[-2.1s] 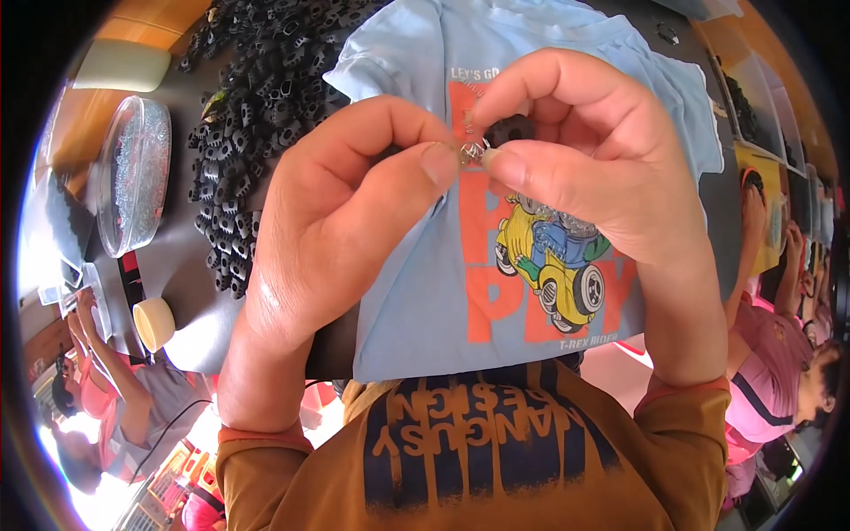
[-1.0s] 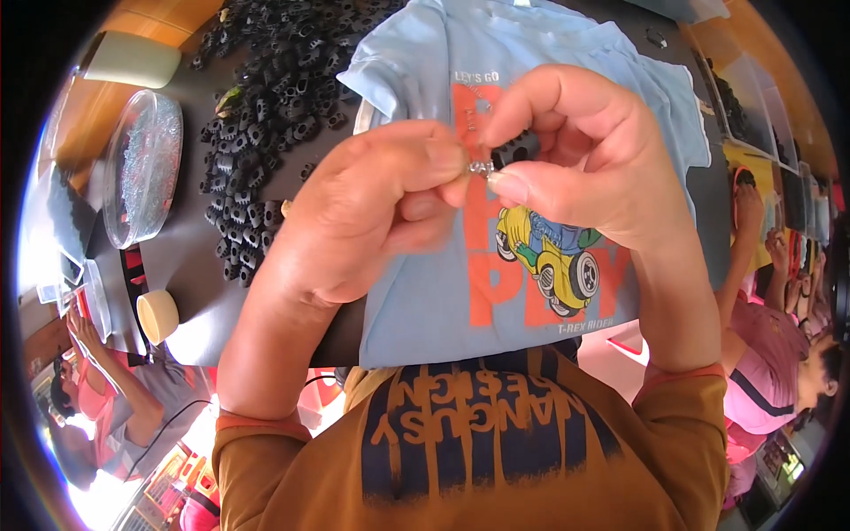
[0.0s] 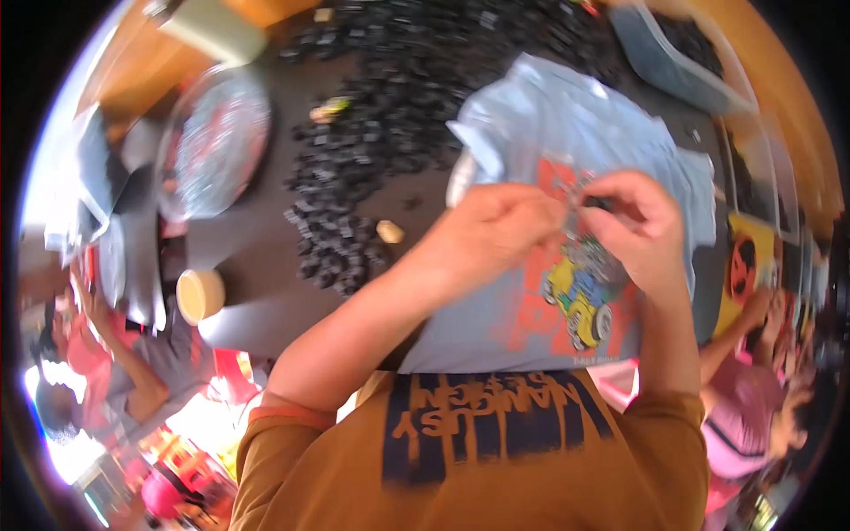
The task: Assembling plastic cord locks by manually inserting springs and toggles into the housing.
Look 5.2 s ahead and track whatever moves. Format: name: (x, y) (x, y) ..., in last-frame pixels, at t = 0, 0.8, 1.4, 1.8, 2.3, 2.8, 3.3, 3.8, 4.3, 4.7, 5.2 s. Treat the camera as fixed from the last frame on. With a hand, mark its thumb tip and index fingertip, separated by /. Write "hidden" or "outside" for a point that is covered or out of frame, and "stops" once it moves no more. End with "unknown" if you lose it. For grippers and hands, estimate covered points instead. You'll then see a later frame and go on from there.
black cord lock housing: (598, 203) (582, 220) (566, 237) (613, 215) (676, 185) (574, 218) (565, 236) (553, 243) (554, 243) (559, 247) (566, 253)
small metal spring: (571, 216) (561, 228) (552, 239) (610, 215) (684, 183) (570, 217) (557, 235) hidden hidden hidden hidden
black plastic toggle: hidden hidden hidden hidden (470, 219) (519, 231) (550, 244) (533, 233) hidden hidden hidden
left hand: (557, 211)/(555, 238) (550, 208)/(545, 224) (537, 222)/(535, 250) (530, 214)/(530, 218) (474, 223)/(472, 167) (510, 242)/(523, 206) (532, 246)/(550, 219) (515, 237)/(527, 216) (516, 252)/(543, 229) (550, 273)/(564, 230) (550, 272)/(568, 231)
right hand: (588, 216)/(586, 194) (603, 187)/(584, 184) (579, 248)/(541, 216) (570, 246)/(546, 217) (665, 207)/(638, 170) (582, 237)/(563, 209) (572, 259)/(551, 233) (556, 263)/(548, 236) (553, 259)/(548, 241) (578, 251)/(569, 231) (577, 251)/(566, 237)

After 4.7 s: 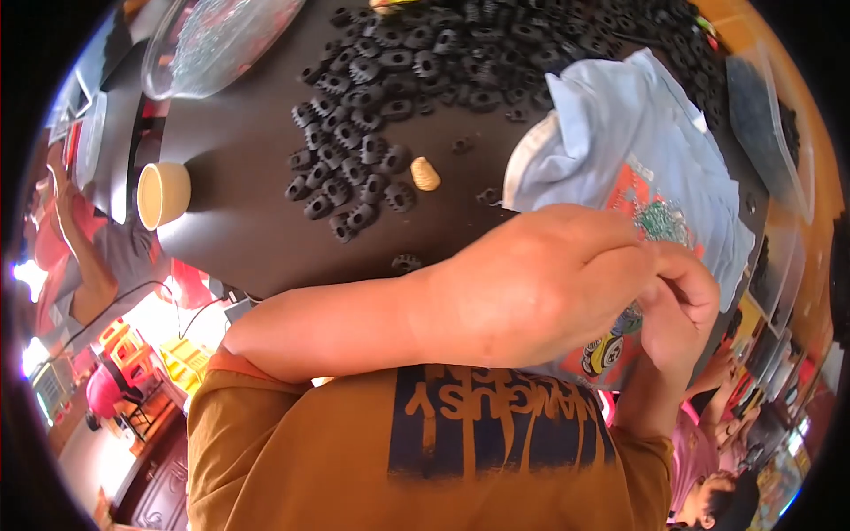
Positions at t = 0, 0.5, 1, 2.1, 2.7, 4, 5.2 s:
black cord lock housing: (634, 277) (642, 289) (650, 301) (744, 215) hidden hidden hidden
left hand: (606, 295)/(650, 263) (600, 291)/(649, 264) (609, 277)/(690, 260) (584, 302)/(643, 286) (496, 320)/(523, 308) (488, 294)/(518, 279) (580, 232)/(594, 219)
right hand: (637, 281)/(636, 256) (636, 280)/(631, 260) (656, 321)/(650, 296) (751, 244)/(739, 217) (685, 218)/(702, 178) (495, 107)/(490, 86) (715, 220)/(689, 188)

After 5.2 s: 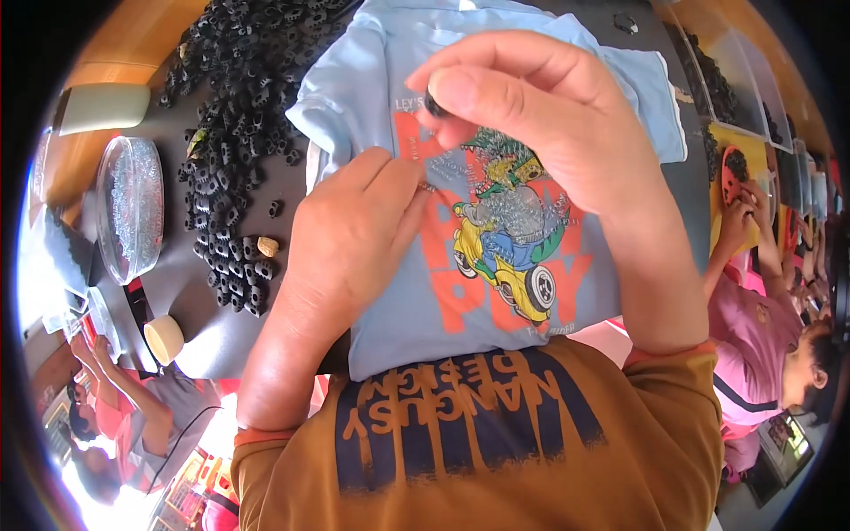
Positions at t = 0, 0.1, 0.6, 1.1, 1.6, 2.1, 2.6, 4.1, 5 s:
black cord lock housing: (437, 102) (438, 121) (420, 132) (412, 179) (402, 177) (389, 198) (434, 122) (395, 174) (405, 177)
small metal spring: hidden hidden (401, 177) (411, 205) (391, 186) (380, 203) (431, 127) (386, 177) hidden
black plastic toggle: hidden hidden hidden (340, 220) (325, 209) (305, 204) (311, 159) (365, 191) (375, 181)
left hand: (414, 199)/(415, 180) (421, 198)/(414, 185) (396, 197)/(387, 184) (401, 222)/(390, 219) (393, 202)/(382, 203) (354, 203)/(354, 173) (314, 170)/(321, 106) (337, 201)/(353, 168) (360, 199)/(354, 154)
right hand: (448, 86)/(416, 86) (439, 94)/(405, 99) (439, 119)/(397, 115) (427, 193)/(398, 168) (413, 181)/(392, 167) (406, 175)/(379, 183) (466, 104)/(410, 112) (414, 163)/(394, 161) (418, 196)/(396, 171)

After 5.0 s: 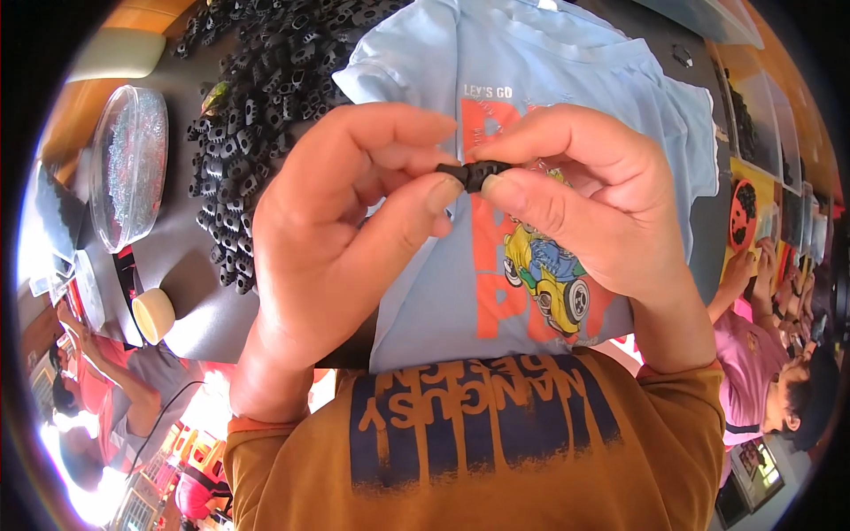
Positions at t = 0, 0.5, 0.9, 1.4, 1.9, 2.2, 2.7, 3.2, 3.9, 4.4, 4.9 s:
black cord lock housing: (486, 174) (487, 177) (481, 179) (472, 173) (500, 156) outside hidden hidden hidden hidden hidden
black cord lock housing: hidden hidden hidden hidden hidden hidden hidden hidden (301, 106) (564, 64) (554, 75)
left hand: (429, 189)/(430, 137) (427, 177)/(440, 155) (425, 187)/(439, 164) (471, 204)/(459, 127) (487, 185)/(484, 116) (504, 288)/(558, 254) (535, 331)/(549, 318) (315, 185)/(306, 173) (228, 170)/(212, 156) (262, 152)/(313, 138) (476, 147)/(464, 133)
right hand: (498, 198)/(476, 166) (502, 199)/(482, 165) (497, 199)/(482, 172) (503, 175)/(476, 161) (527, 149)/(508, 131) outside (477, 113)/(460, 51) (442, 131)/(429, 95) (311, 115)/(296, 94) (586, 43)/(543, 44) (597, 49)/(536, 70)

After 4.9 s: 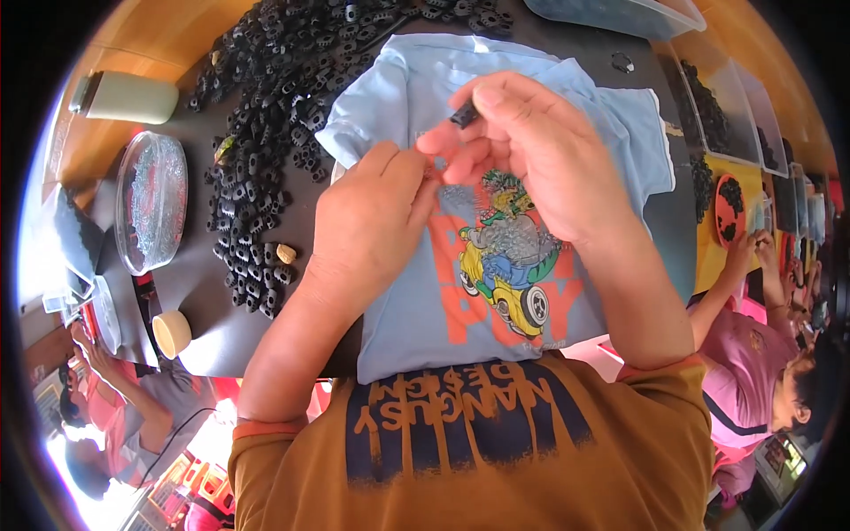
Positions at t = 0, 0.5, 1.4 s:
black cord lock housing: (465, 114) (447, 149) (415, 185)
small metal spring: hidden (422, 183) (402, 189)
left hand: (431, 182)/(420, 171) (396, 196)/(400, 182) (387, 199)/(382, 187)
right hand: (491, 84)/(456, 112) (465, 112)/(432, 147) (439, 177)/(409, 174)

